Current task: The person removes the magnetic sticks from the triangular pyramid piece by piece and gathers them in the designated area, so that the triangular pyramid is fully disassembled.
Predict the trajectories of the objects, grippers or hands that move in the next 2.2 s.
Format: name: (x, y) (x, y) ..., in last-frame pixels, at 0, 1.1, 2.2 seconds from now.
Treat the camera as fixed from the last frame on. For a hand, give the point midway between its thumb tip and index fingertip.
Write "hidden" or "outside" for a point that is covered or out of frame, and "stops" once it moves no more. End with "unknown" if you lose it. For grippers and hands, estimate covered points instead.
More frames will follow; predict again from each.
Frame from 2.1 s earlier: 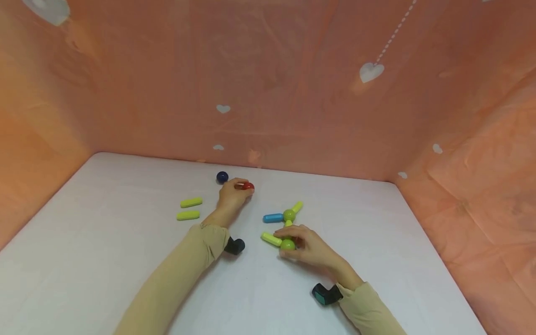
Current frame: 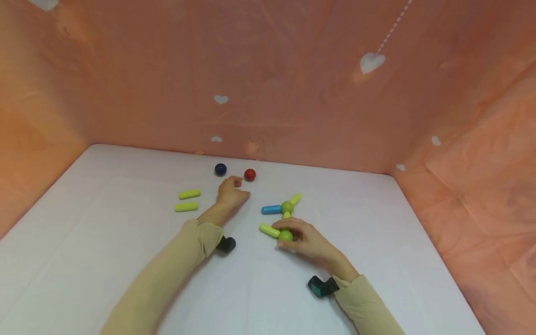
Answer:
green ball: (287, 207) (287, 207) (279, 214)
left hand: (242, 187) (256, 213) (256, 214)
right hand: (272, 237) (264, 241) (273, 212)

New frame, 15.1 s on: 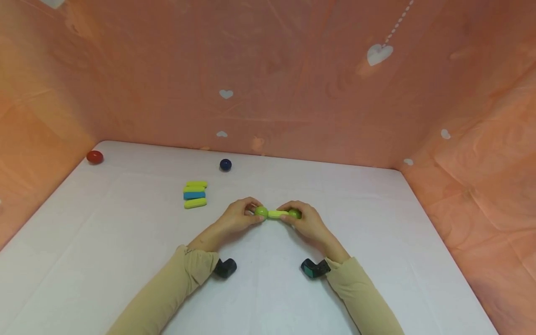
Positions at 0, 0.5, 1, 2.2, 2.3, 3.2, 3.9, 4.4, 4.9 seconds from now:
green ball: (261, 213) (259, 211) (256, 204) (256, 170) (256, 169) (261, 175) stops
left hand: (259, 213) (257, 212) (254, 206) (253, 171) (252, 170) (251, 177) (249, 188) (250, 202) (258, 213)

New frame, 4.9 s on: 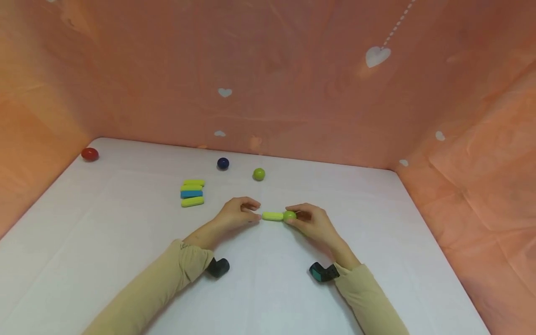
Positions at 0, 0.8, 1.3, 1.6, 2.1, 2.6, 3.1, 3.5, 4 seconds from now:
yellow-green magnetic stick: (273, 216) (265, 214) (256, 215) (238, 219) (223, 219) (199, 216) (188, 207) stops
left hand: (256, 212) (257, 215) (248, 216) (230, 220) (215, 219) (191, 216) (179, 208) (179, 207) (174, 198)

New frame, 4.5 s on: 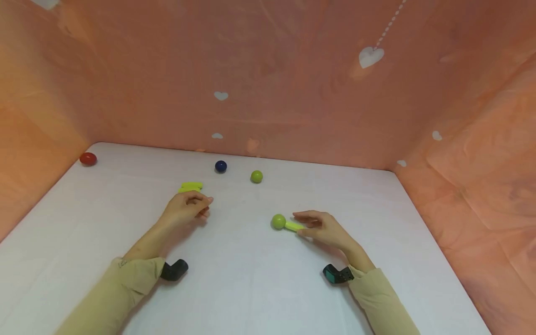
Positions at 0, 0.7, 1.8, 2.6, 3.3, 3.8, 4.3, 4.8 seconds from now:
green ball: (278, 221) (267, 222) (251, 220) (244, 193) (240, 173) stops
yellow-green magnetic stick: (296, 227) (285, 227) (275, 227) stops
left hand: (206, 202) (243, 219) (249, 223) (240, 195) (238, 174) (239, 176) stops
right hand: (292, 224) (281, 228) (271, 228) stops

